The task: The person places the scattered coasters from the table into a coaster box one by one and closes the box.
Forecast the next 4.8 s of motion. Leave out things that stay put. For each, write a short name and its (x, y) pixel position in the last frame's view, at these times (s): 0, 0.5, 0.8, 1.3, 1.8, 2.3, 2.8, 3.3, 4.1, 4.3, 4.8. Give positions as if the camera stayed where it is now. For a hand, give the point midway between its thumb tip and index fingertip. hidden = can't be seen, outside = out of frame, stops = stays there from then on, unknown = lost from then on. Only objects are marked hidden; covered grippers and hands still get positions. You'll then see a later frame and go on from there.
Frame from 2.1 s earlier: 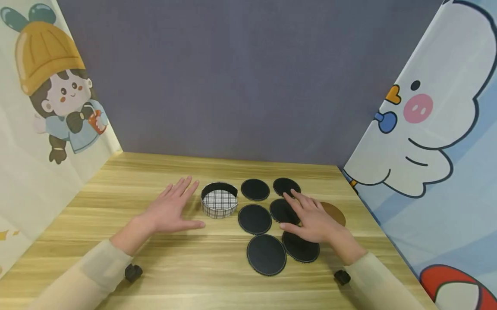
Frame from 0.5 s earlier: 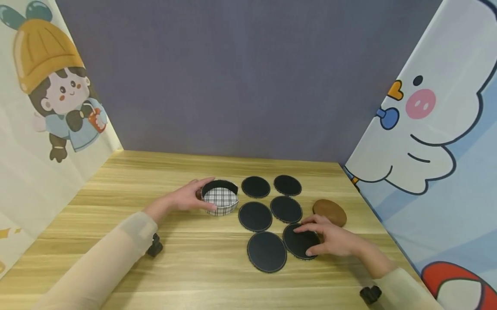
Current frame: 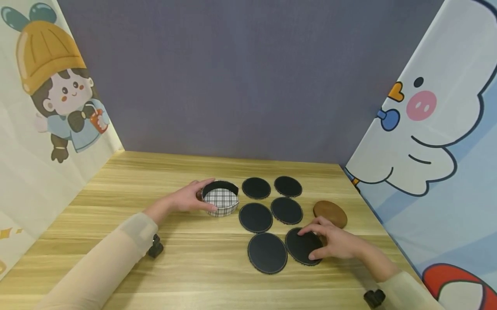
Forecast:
round black coaster: (304, 246) (306, 249) (306, 250) (307, 250) (307, 243) (298, 220) (279, 208) (266, 205) (248, 196) (244, 195) (234, 192)
right hand: (307, 248) (309, 249) (306, 251) (308, 257) (307, 248) (297, 224) (278, 212) (265, 208) (246, 198) (242, 196) (232, 194)

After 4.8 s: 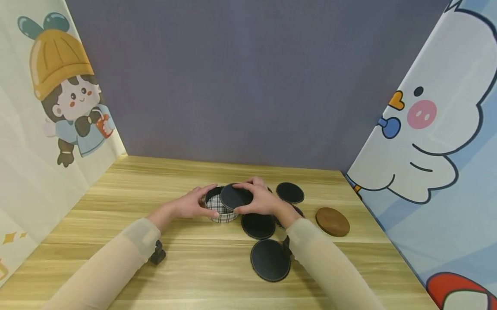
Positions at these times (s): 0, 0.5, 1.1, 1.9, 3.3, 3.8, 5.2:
round black coaster: (237, 197) (230, 200) (224, 200) (222, 199) (223, 204) stops
right hand: (234, 199) (227, 199) (223, 201) (221, 201) (248, 209) (264, 229) (278, 263)

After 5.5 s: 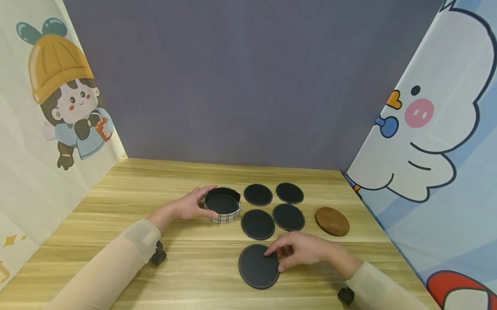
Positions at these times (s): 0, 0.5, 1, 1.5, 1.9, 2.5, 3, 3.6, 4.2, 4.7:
round black coaster: (259, 266) (256, 266) (257, 266) (255, 270) (254, 271) (255, 272) (254, 262) (258, 234) (260, 219) (257, 207)
right hand: (275, 266) (269, 267) (265, 271) (259, 278) (258, 282) (256, 282) (256, 270) (259, 241) (259, 222) (255, 211)

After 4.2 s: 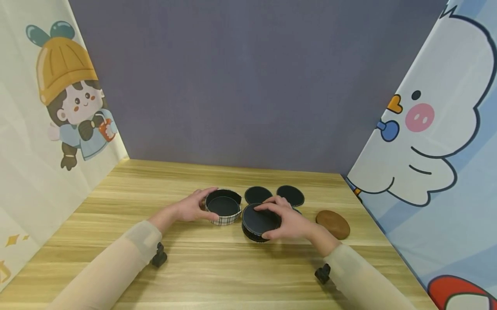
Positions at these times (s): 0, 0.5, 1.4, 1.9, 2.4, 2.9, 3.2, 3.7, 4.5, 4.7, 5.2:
round black coaster: (261, 220) (258, 209) (239, 199) (230, 199) (226, 201) (224, 202) stops
right hand: (260, 224) (256, 213) (237, 202) (228, 201) (223, 204) (223, 205) (223, 206) (232, 203) (269, 214) (274, 217) (266, 227)

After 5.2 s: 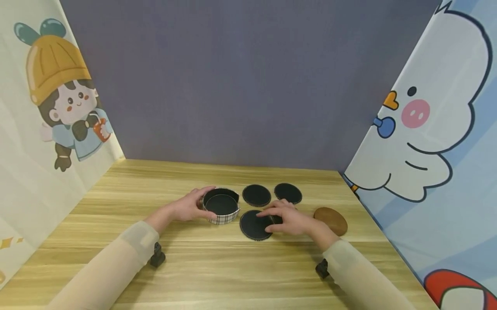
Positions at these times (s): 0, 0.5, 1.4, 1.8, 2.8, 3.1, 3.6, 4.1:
round black coaster: (256, 225) (256, 225) (251, 234) (248, 236) (249, 236) (249, 236) (250, 236) (250, 228)
right hand: (264, 225) (262, 228) (261, 237) (259, 238) (249, 244) (248, 243) (248, 239) (250, 229)

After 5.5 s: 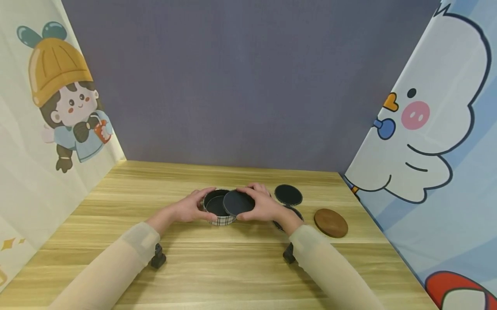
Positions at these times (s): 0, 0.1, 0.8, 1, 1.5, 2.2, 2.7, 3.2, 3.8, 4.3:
round black coaster: (239, 203) (236, 202) (225, 203) (223, 202) stops
right hand: (238, 203) (235, 202) (225, 202) (223, 202) (220, 203) (224, 204) (247, 206) (273, 208) (289, 215) (291, 219)

